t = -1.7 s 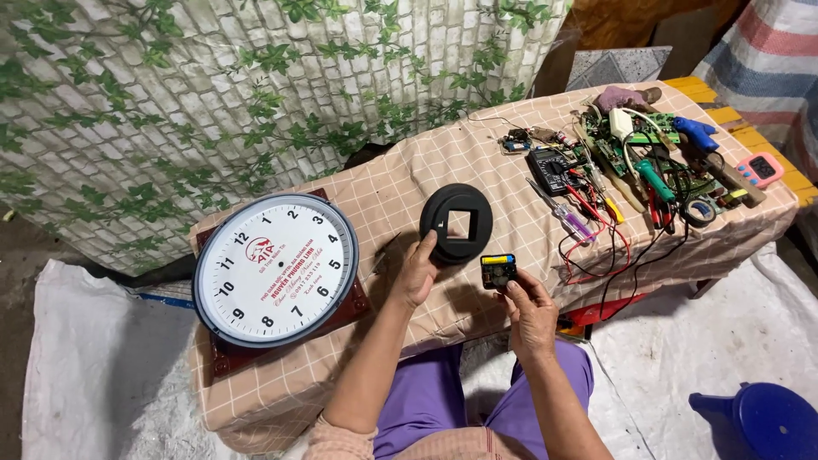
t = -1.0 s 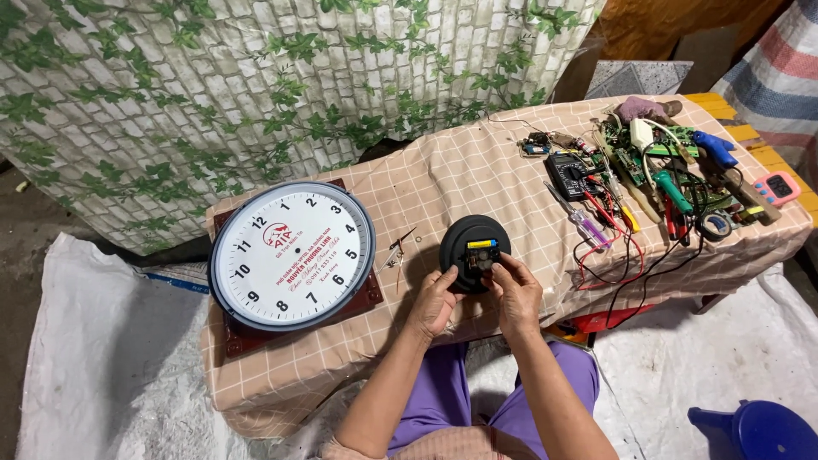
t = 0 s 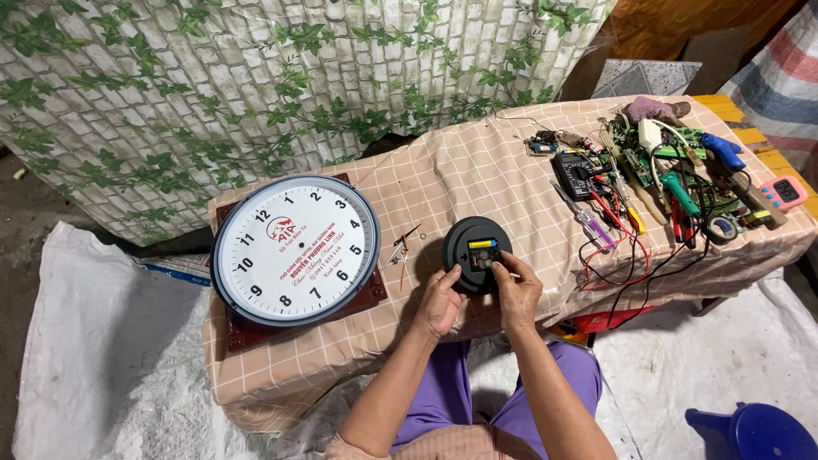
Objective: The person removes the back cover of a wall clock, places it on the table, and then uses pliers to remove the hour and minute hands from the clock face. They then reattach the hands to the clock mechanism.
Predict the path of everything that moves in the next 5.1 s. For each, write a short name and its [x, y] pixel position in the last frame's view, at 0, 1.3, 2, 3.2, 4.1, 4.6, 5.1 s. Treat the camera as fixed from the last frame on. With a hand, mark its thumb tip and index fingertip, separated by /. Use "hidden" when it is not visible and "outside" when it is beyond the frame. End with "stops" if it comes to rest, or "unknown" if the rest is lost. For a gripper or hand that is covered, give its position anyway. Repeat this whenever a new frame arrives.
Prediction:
round black plastic back cover: [478, 254] [471, 254] [471, 254] [477, 246] [498, 233] [492, 229] [485, 244]
square black clock mechanism with battery: [483, 254] [474, 251] [472, 251] [478, 241] [483, 240] [495, 228] [494, 240]
left hand: [469, 255]/[454, 270] [457, 266]/[452, 271] [460, 254]/[445, 261] [471, 261]/[456, 251] [497, 239]/[498, 235] [488, 225]/[482, 229] [485, 243]/[482, 225]
right hand: [493, 261]/[503, 250] [487, 267]/[488, 244] [469, 296]/[468, 254] [482, 279]/[478, 244] [512, 262]/[513, 232] [508, 255]/[505, 245] [503, 262]/[514, 255]

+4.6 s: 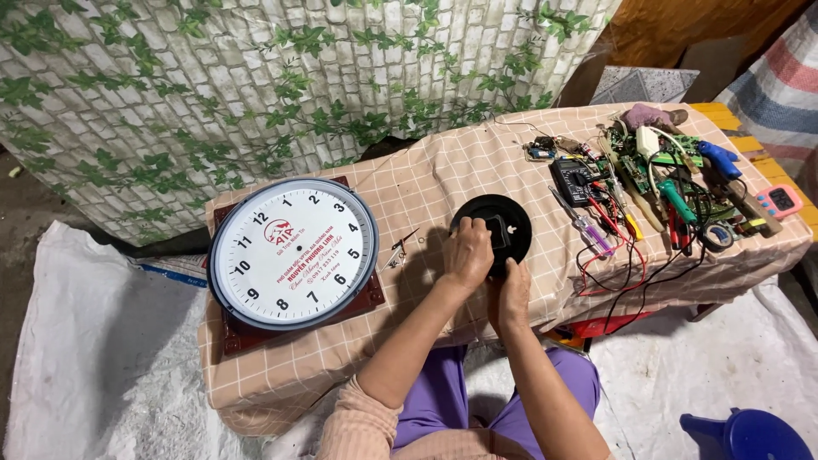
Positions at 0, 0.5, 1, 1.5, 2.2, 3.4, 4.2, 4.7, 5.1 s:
round black plastic back cover: [492, 235] [485, 249] stops
square black clock mechanism with battery: [495, 234] [494, 246] [490, 246] [487, 246] stops
left hand: [488, 231]/[482, 235] [485, 249]/[482, 231] [487, 246]/[482, 241] [482, 252]/[480, 234] [481, 262]/[473, 236] [247, 325]/[201, 321] [278, 327]/[265, 342] [275, 327]/[241, 334] [261, 304]/[194, 317]
right hand: [508, 262]/[505, 251] [503, 269]/[514, 262] [494, 257]/[499, 247] [499, 264]/[494, 245] [493, 265]/[500, 244] [532, 371]/[529, 358] [526, 375]/[524, 362] stops

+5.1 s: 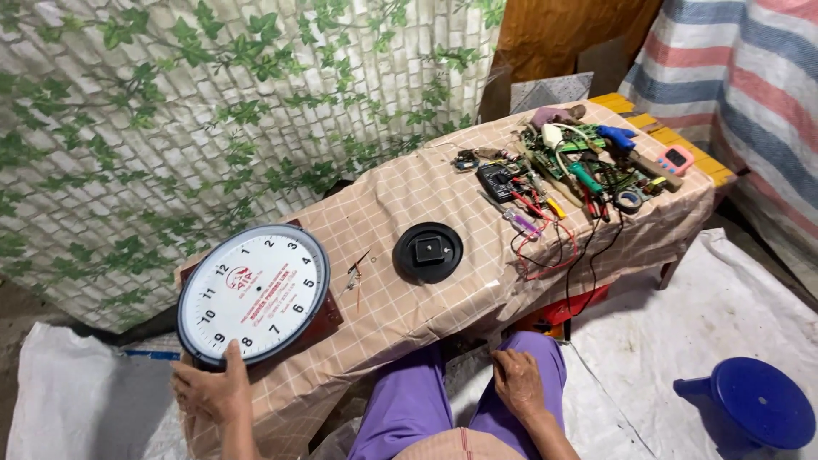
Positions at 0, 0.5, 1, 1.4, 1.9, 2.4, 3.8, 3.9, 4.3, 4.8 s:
round white clock face with blue-grey rim: [254, 293] [254, 293] [254, 293] [249, 296] [246, 290] [245, 284] [437, 253] stops
left hand: [230, 341]/[168, 367] [217, 343]/[179, 360] [200, 350]/[190, 353] [196, 351]/[179, 353] [191, 342]/[171, 342] [191, 337]/[168, 337] [368, 259]/[370, 251] [365, 262]/[368, 252] [372, 260]/[362, 247] [373, 258]/[365, 245]
right hand: [497, 365]/[491, 353] [513, 344]/[508, 337] [451, 306]/[442, 299] [325, 269]/[331, 256] [314, 277]/[324, 270] [317, 271]/[321, 262] [492, 275]/[500, 270] stops

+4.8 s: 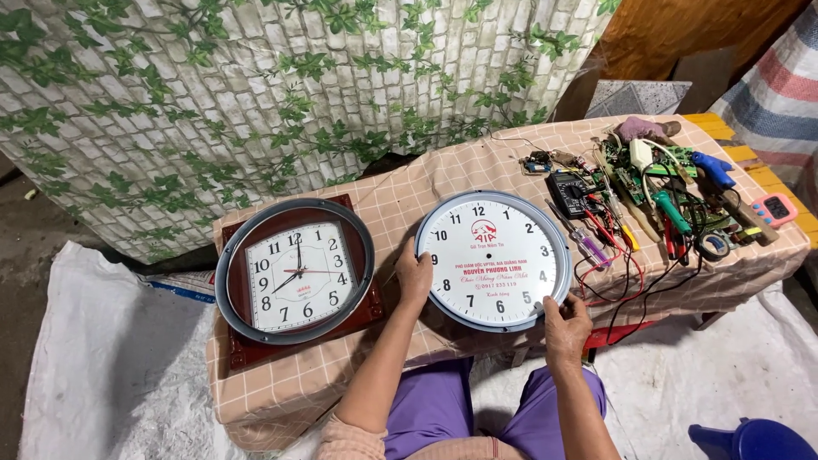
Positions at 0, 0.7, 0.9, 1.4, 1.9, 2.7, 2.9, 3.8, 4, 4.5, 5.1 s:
round white clock face with blue-grey rim: [493, 261] [489, 262] [491, 260] [491, 261] [493, 260] [502, 243] [505, 239] [513, 231] stops
left hand: [425, 255]/[416, 237] [420, 258]/[412, 237] [423, 257]/[413, 236] [433, 256]/[413, 231] [431, 255]/[440, 257] [449, 229]/[448, 239] [450, 229]/[448, 235] [454, 223]/[455, 232] [455, 224]/[452, 226] [448, 276]/[445, 258] [400, 276]/[407, 273]
right hand: [545, 296]/[559, 292] [539, 295]/[551, 291] [544, 294]/[560, 290] [547, 293]/[572, 280] [536, 289]/[553, 283] [543, 275]/[556, 273] [550, 268]/[559, 267] [555, 276]/[574, 271] [553, 276]/[569, 267] [575, 304]/[586, 291] [559, 329]/[562, 317]

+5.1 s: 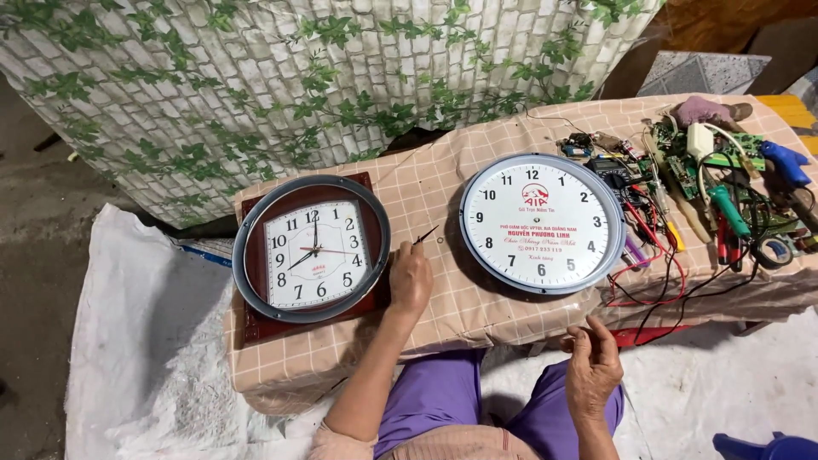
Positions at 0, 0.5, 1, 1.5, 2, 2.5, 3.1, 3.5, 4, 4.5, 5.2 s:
small metal washer: [440, 239] [440, 239] [440, 239] [440, 239] [440, 239] [441, 236] [442, 232] [479, 221] [528, 207] [542, 209] [543, 219]
left hand: [417, 262]/[424, 259] [415, 259]/[419, 259] [419, 254]/[428, 259] [417, 253]/[419, 250] [430, 241]/[428, 250] [437, 237]/[437, 242] [437, 234]/[440, 239] [437, 221]/[435, 229] [525, 205]/[525, 208] [538, 204]/[530, 216] [545, 217]/[540, 218]
right hand: [583, 332]/[588, 319] [580, 337]/[581, 324] [579, 337]/[580, 324] [572, 337]/[572, 323] [568, 336]/[566, 324] [570, 339]/[569, 327] [574, 337]/[574, 326] [587, 310]/[588, 295] [567, 298]/[564, 283] [585, 320]/[583, 306] [584, 328]/[582, 313]

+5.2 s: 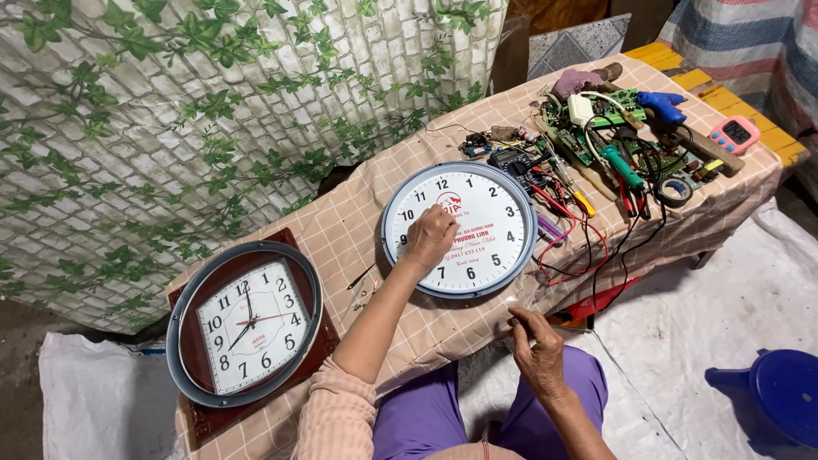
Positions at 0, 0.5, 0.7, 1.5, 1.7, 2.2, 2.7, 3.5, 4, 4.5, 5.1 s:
left hand: [456, 225]/[452, 227] [453, 226]/[451, 228] [445, 229]/[447, 222] [352, 290]/[356, 303] [354, 287]/[355, 301] [356, 288]/[360, 301] [349, 285]/[349, 282] [443, 221]/[443, 226] [451, 224]/[449, 229] [453, 228]/[452, 226] [445, 237]/[446, 220]
right hand: [517, 323]/[511, 308] [517, 325]/[511, 312] [514, 327]/[509, 315] [494, 339]/[487, 326] [493, 340]/[488, 327] [512, 341]/[505, 328] [535, 344]/[527, 331] [532, 348]/[526, 333] stops

